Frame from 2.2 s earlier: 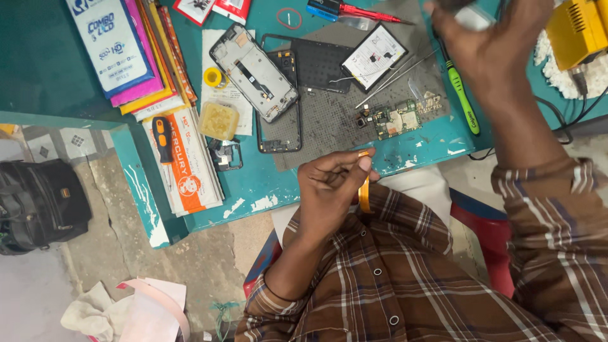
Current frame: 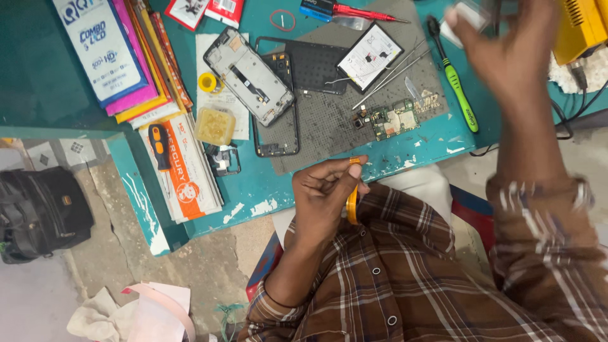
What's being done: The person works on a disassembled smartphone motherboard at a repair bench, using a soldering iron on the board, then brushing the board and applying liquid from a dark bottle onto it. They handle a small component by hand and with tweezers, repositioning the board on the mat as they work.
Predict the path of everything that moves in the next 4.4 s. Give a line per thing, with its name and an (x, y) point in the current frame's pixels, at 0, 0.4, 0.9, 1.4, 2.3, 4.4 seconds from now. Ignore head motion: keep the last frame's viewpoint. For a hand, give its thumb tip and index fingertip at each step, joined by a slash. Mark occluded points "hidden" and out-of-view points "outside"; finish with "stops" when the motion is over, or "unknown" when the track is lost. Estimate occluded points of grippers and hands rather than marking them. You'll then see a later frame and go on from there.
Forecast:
orange flex cable: (352, 195) (359, 187) (348, 187) (341, 181) (343, 161) (355, 144)
green and black toothbrush: (454, 81) (466, 62) (409, 147) (429, 131) (385, 158) (462, 85)
left hand: (356, 169)/(362, 161) (364, 159)/(369, 149) (353, 154)/(356, 147) (346, 152)/(349, 143) (331, 137)/(335, 126) (348, 151)/(352, 143)

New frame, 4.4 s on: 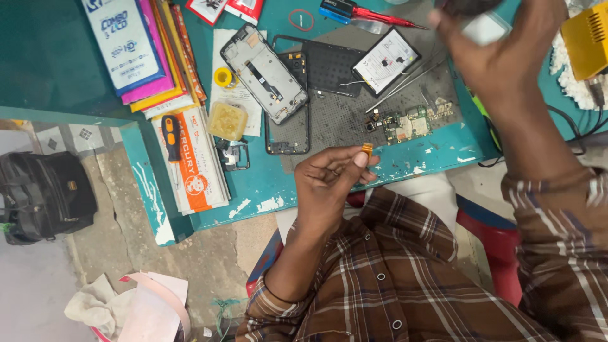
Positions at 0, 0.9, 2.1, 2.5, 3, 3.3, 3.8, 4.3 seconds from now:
orange flex cable: (367, 152) (378, 164) (358, 159) (357, 154) (357, 155) (366, 161) (370, 159) (356, 148)
green and black toothbrush: (482, 109) (482, 109) (482, 109) (481, 79) (413, 152) (415, 158) (441, 162) (516, 108)
left hand: (360, 158)/(364, 151) (373, 165)/(375, 166) (354, 166)/(356, 162) (354, 157)/(355, 161) (355, 159)/(354, 160) (364, 163)/(362, 163) (367, 164)/(364, 163) (352, 156)/(352, 151)

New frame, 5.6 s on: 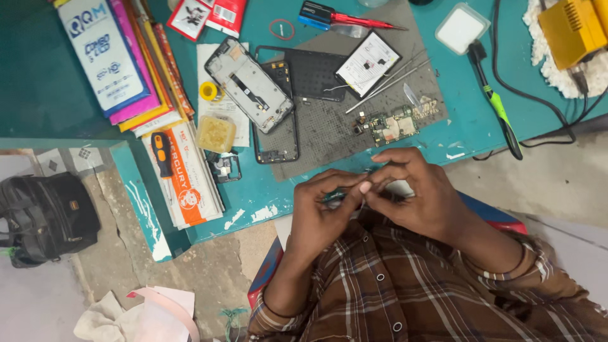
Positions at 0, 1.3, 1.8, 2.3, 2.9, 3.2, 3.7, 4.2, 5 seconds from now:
orange flex cable: (366, 181) (349, 170) (354, 180) (376, 184) (399, 191) (399, 193) (401, 191) (401, 193) (397, 196)
thin metal scalpel blade: (410, 94) (414, 95) (420, 95) (429, 116) (421, 192) (426, 201) (433, 200) (427, 205) (424, 213)
left hand: (366, 186)/(365, 175) (347, 178)/(348, 169) (352, 186)/(350, 186) (371, 191)/(374, 192) (394, 198)/(395, 199) (395, 201)/(394, 201) (397, 200)/(396, 200) (398, 201)/(396, 201) (394, 204)/(393, 209)
right hand: (367, 196)/(378, 155) (428, 108)/(426, 98) (425, 103)/(423, 92) (439, 121)/(442, 110) (421, 189)/(435, 180) (415, 192)/(425, 185) (418, 192)/(428, 186) (411, 197)/(419, 192) (407, 219)/(414, 205)

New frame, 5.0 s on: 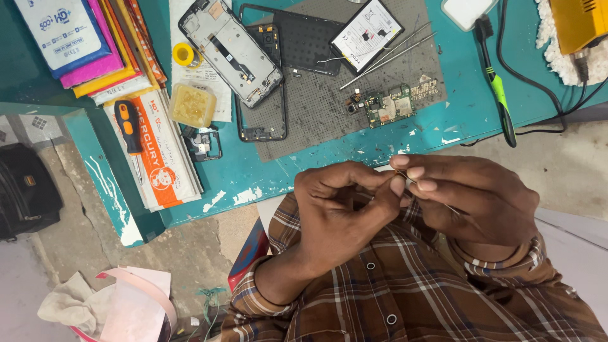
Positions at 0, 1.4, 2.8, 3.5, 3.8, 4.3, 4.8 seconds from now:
thin metal scalpel blade: (433, 194) (440, 192) (422, 178) (435, 188) (436, 189) (436, 187) (431, 191)
right hand: (411, 200)/(422, 185) (415, 197)/(431, 186) (412, 182)/(431, 176) (412, 185)/(426, 178) (415, 182)/(426, 177) (415, 175)/(425, 173) (407, 189)/(420, 180)

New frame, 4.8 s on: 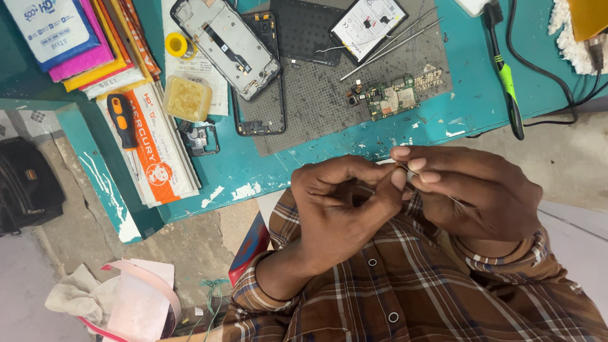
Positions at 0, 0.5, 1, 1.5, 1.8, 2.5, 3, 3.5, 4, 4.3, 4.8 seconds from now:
thin metal scalpel blade: (435, 187) (434, 191) (437, 185) (443, 186) (442, 187) (428, 181) (445, 185) (442, 183) (437, 187) (435, 188) (469, 145)
right hand: (409, 185)/(424, 175) (410, 187)/(427, 179) (417, 180)/(432, 173) (423, 182)/(438, 174) (421, 182)/(435, 175) (412, 176)/(433, 173) (425, 181)/(440, 173) (421, 179)/(436, 171) (410, 182)/(432, 176) (412, 191)/(432, 180) (461, 149)/(468, 128)

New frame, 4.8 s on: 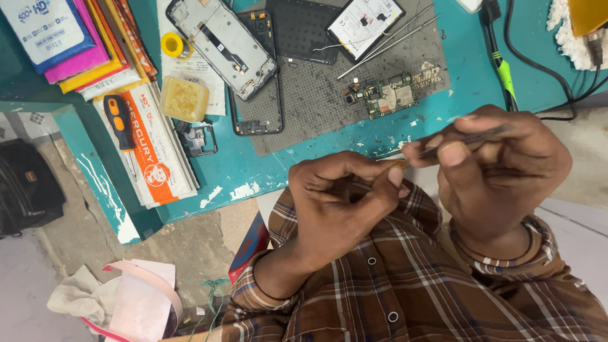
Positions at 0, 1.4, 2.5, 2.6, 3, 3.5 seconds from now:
thin metal scalpel blade: (464, 142) (441, 170) (444, 176) (444, 176) (427, 168) (449, 144)
right hand: (455, 146)/(462, 125) (418, 167)/(439, 154) (417, 170)/(436, 157) (416, 172)/(435, 159) (429, 164)/(439, 149) (438, 146)/(442, 123)

